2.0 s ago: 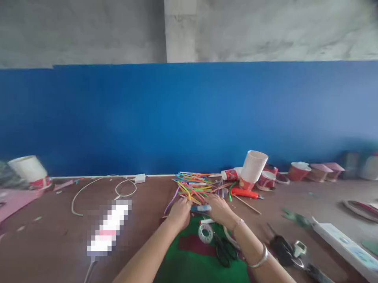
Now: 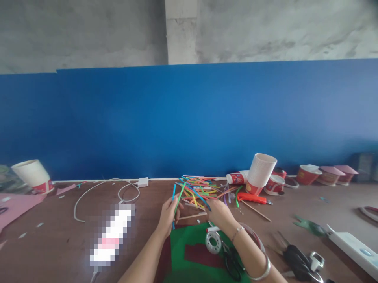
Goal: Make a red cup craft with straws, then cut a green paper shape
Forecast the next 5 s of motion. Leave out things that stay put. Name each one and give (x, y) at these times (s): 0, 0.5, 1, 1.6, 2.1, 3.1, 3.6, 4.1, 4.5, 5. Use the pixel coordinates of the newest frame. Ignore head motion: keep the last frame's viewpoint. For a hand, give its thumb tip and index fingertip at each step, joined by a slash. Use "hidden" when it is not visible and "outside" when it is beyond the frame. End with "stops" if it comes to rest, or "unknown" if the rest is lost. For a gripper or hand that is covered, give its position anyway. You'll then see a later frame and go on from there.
bundle of blue straws: (174, 204) (189, 214) (183, 211) (188, 220) (190, 225) (192, 228) (193, 224) (194, 231) (196, 233) (194, 235)
left hand: (179, 197)/(182, 195) (191, 201)/(196, 201) (188, 199)/(192, 204) (191, 201)/(195, 207) (198, 209)/(207, 215) (197, 211)/(206, 217) (199, 211)/(205, 215) (199, 212)/(205, 218) (203, 212)/(202, 218) (202, 209)/(201, 217)
right hand: (207, 206)/(206, 209) (187, 217)/(190, 222) (204, 191)/(196, 187) (197, 199)/(191, 200) (194, 200)/(196, 212) (193, 202)/(195, 213) (192, 203)/(192, 212) (191, 204)/(191, 213) (193, 200)/(189, 201) (194, 200)/(190, 204)

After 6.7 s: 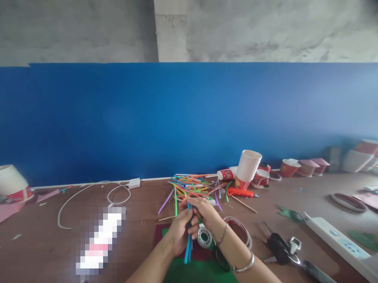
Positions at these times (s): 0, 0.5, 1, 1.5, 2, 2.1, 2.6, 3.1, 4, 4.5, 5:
bundle of blue straws: (190, 233) (187, 228) (186, 229) (184, 232) (181, 225) (178, 224) (176, 220) (177, 216) (178, 221) (179, 218) (178, 222)
small white tape roll: (204, 237) (204, 237) (204, 237) (204, 237) (204, 237) (204, 237) (189, 213) (187, 206) (191, 209) stops
left hand: (194, 209)/(195, 214) (191, 206)/(193, 214) (192, 206)/(194, 214) (192, 207)/(193, 216) (188, 203)/(188, 212) (185, 200)/(185, 210) (182, 198)/(185, 206) (186, 206)/(187, 208) (190, 205)/(189, 211) (191, 211)/(193, 213) (190, 210)/(190, 214)
right hand: (186, 197)/(181, 205) (186, 196)/(182, 206) (186, 201)/(181, 198) (190, 201)/(183, 199) (194, 201)/(187, 199) (197, 213)/(197, 216) (191, 216)/(191, 222) (190, 202)/(188, 211) (195, 209)/(191, 216) (197, 214)/(193, 220) (197, 214)/(193, 220)

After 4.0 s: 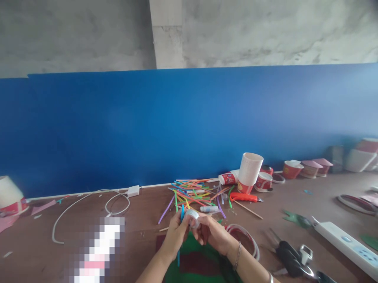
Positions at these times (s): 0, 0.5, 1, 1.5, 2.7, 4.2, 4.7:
small white tape roll: (193, 218) (194, 220) (194, 221) (195, 222) (191, 217) (194, 227) (194, 227)
left hand: (191, 213)/(192, 220) (193, 220)/(196, 221) (192, 219)/(192, 222) (194, 218)/(197, 222) (189, 214)/(191, 212) (192, 230)/(189, 224) (194, 229)/(189, 225)
right hand: (197, 217)/(193, 225) (200, 222)/(196, 230) (200, 222)/(196, 229) (200, 220)/(197, 229) (195, 219)/(194, 227) (195, 225)/(196, 233) (194, 225)/(194, 232)

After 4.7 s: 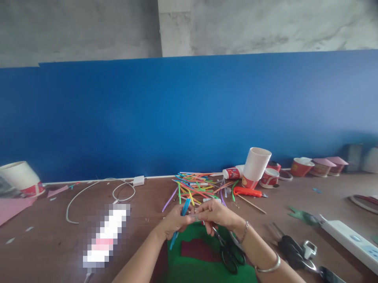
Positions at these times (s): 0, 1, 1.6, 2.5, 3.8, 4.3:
bundle of blue straws: (180, 223) (178, 218) (177, 211) (177, 217) stops
small white tape roll: (197, 216) (192, 207) (191, 197) (192, 208) stops
left hand: (197, 218)/(191, 215) (193, 206)/(190, 203) (189, 200)/(187, 200) (193, 206)/(194, 208) (196, 215)/(196, 217) (195, 210)/(194, 213)
right hand: (196, 215)/(197, 221) (194, 204)/(195, 211) (191, 201)/(190, 201) (195, 209)/(192, 216) (201, 222)/(194, 225) (198, 211)/(193, 220)

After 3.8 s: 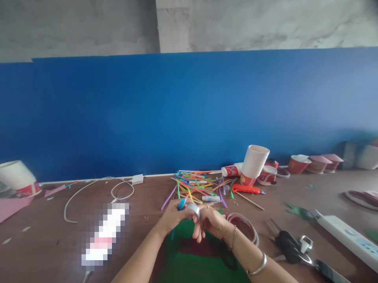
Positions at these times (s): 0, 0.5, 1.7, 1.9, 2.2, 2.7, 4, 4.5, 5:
left hand: (195, 212)/(195, 215) (194, 207)/(193, 211) (193, 203)/(191, 209) (194, 204)/(192, 208) (194, 206)/(192, 209) stops
right hand: (201, 219)/(193, 222) (197, 208)/(192, 217) (197, 206)/(191, 199) (197, 206)/(192, 198) (198, 205)/(191, 199) (198, 207)/(191, 199) (195, 203)/(192, 206) (199, 209)/(191, 201) (195, 206)/(190, 206)

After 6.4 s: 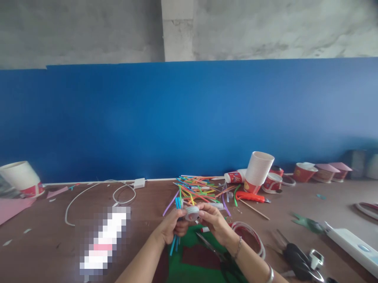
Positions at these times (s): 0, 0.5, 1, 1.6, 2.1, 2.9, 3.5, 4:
small white tape roll: (193, 213) (194, 215) (195, 217) stops
left hand: (188, 211)/(189, 218) (192, 214)/(185, 216) (190, 219)/(186, 218) (190, 223)/(189, 222) (191, 221)/(188, 221) (191, 223)/(187, 221) (196, 221)/(189, 222) (194, 224)/(188, 221)
right hand: (198, 212)/(197, 212) (194, 216)/(193, 216) (200, 218)/(197, 216) (201, 223)/(198, 222) (202, 223)/(199, 221) (201, 220)/(198, 219) (199, 223)/(198, 221) (201, 220)/(198, 220)

